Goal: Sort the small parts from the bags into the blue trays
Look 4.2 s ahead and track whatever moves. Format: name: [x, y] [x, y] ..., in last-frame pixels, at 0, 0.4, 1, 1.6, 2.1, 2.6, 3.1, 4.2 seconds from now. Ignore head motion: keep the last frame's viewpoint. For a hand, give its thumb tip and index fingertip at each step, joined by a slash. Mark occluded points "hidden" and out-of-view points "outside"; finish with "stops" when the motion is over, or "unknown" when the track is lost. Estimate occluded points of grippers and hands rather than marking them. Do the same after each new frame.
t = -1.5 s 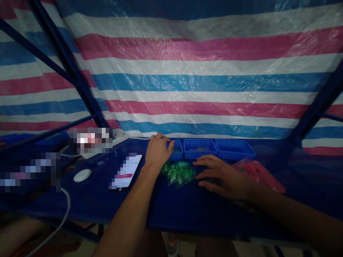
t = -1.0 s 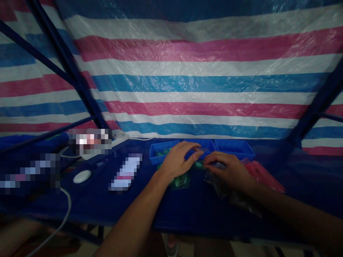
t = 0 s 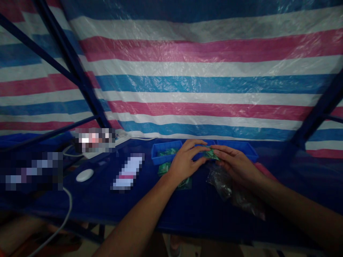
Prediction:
small green parts bag: [210, 153] [210, 150] [208, 152] [209, 152] [209, 150] [208, 150] [210, 149] [206, 146]
left hand: [208, 158]/[212, 150] [207, 154]/[213, 147] [209, 156]/[208, 143] [207, 157]/[207, 148] [201, 151]/[207, 151] [211, 157]/[212, 151] [209, 154]/[208, 148] [207, 152]/[207, 153]
right hand: [215, 152]/[212, 147] [215, 153]/[212, 148] [211, 158]/[209, 154] [214, 156]/[213, 151] [218, 152]/[213, 151] [218, 156]/[213, 156] [214, 156]/[215, 150] [217, 152]/[217, 145]

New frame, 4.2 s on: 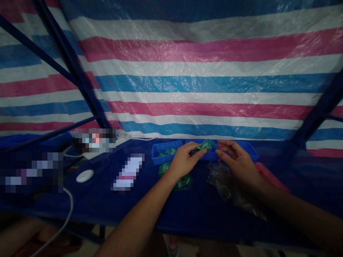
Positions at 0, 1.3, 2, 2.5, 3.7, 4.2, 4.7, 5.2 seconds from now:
small green parts bag: [206, 146] [194, 147] hidden hidden hidden hidden hidden hidden
stack of pink bags: [267, 176] [267, 176] [267, 176] [255, 186] [229, 182] [233, 183] stops
clear bags of metal parts: [220, 181] [220, 181] [220, 181] [220, 181] [204, 179] [202, 181] stops
left hand: [207, 152]/[207, 153] [197, 149]/[198, 145] [179, 150]/[181, 153] [183, 143]/[182, 146] [196, 149]/[195, 150] [208, 156]/[208, 146] [211, 159]/[211, 154] [211, 158]/[209, 147]
right hand: [217, 152]/[218, 145] [218, 154]/[210, 154] [213, 165]/[203, 162] [266, 210]/[247, 167] [224, 193]/[211, 186] [216, 145]/[210, 148] [217, 157]/[215, 156] [217, 154]/[218, 144]

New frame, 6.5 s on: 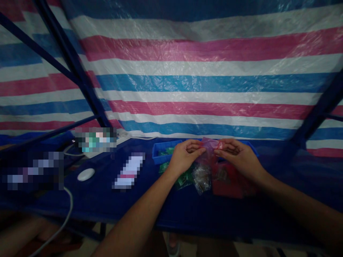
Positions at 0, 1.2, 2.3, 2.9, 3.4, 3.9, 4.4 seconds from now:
pink zip bag with parts: [211, 149] [216, 149] [227, 137] [227, 145] [228, 149] stops
left hand: [207, 151]/[203, 145] [209, 153]/[208, 146] [203, 150]/[207, 148] [201, 153]/[206, 152] stops
right hand: [217, 153]/[218, 145] [219, 150]/[221, 148] [237, 129]/[234, 129] [238, 144]/[239, 145] [236, 152]/[238, 154] [241, 148]/[233, 146] [229, 156]/[223, 152]

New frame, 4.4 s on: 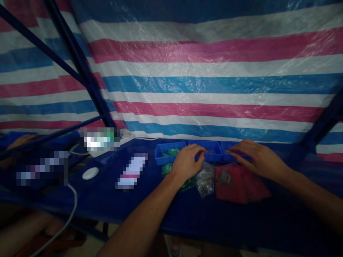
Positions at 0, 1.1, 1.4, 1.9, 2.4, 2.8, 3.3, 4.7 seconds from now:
pink zip bag with parts: [226, 179] [230, 163] [228, 160] [225, 160] [221, 158] stops
left hand: [203, 155]/[207, 153] [223, 167]/[223, 158] [217, 163]/[219, 159] [221, 161]/[221, 156] [217, 156]/[217, 155] [215, 153]/[214, 152] [219, 159]/[222, 156] [217, 155]/[211, 150]
right hand: [233, 159]/[227, 154] [234, 158]/[226, 159] [238, 158]/[230, 153] [226, 160]/[224, 155] [226, 160]/[226, 151] [228, 157]/[231, 153] [231, 157]/[230, 154] [232, 153]/[232, 136]

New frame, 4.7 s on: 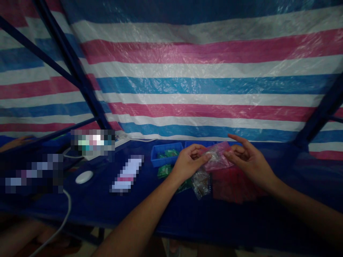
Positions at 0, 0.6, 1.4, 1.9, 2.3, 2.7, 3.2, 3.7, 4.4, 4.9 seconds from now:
pink zip bag with parts: [217, 156] [221, 162] [217, 158] [214, 153] [216, 155] [214, 154] [234, 147] [228, 150] [228, 150] hidden
pink zip bag with parts: hidden hidden hidden hidden hidden hidden [225, 181] [225, 181] [224, 180] [220, 168]
left hand: [212, 156]/[207, 151] [218, 164]/[214, 159] [218, 164]/[213, 157] [213, 157]/[208, 148] [214, 160]/[211, 144] [215, 160]/[213, 152] [210, 155]/[211, 153] [209, 155]/[211, 154] [211, 163]/[215, 162] [220, 170]/[217, 152]
right hand: [227, 154]/[227, 136] [226, 154]/[225, 146] [221, 161]/[219, 149] [224, 157]/[221, 147] [224, 153]/[222, 144] [223, 156]/[219, 147] [241, 147]/[238, 142] [232, 150]/[231, 147] [225, 171]/[220, 172] [226, 160]/[223, 155]

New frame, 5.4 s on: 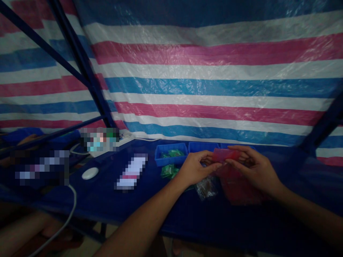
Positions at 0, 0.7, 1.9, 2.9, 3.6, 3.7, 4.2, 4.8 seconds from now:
pink zip bag with parts: [225, 159] [224, 157] [219, 158] [229, 148] [231, 151] [230, 151] [230, 151] hidden
pink zip bag with parts: hidden hidden hidden [233, 183] [233, 183] [233, 183] [231, 180] [226, 169]
left hand: [223, 166]/[221, 159] [217, 162]/[217, 150] [217, 161]/[217, 145] [213, 156]/[204, 136] [211, 157]/[211, 146] [212, 158]/[213, 149] [212, 159]/[215, 152] [227, 176]/[224, 161]
right hand: [229, 163]/[228, 149] [229, 158]/[230, 148] [226, 166]/[226, 151] [237, 148]/[238, 132] [239, 152]/[235, 150] [238, 152]/[235, 150] [229, 185]/[221, 173] [230, 160]/[230, 150]

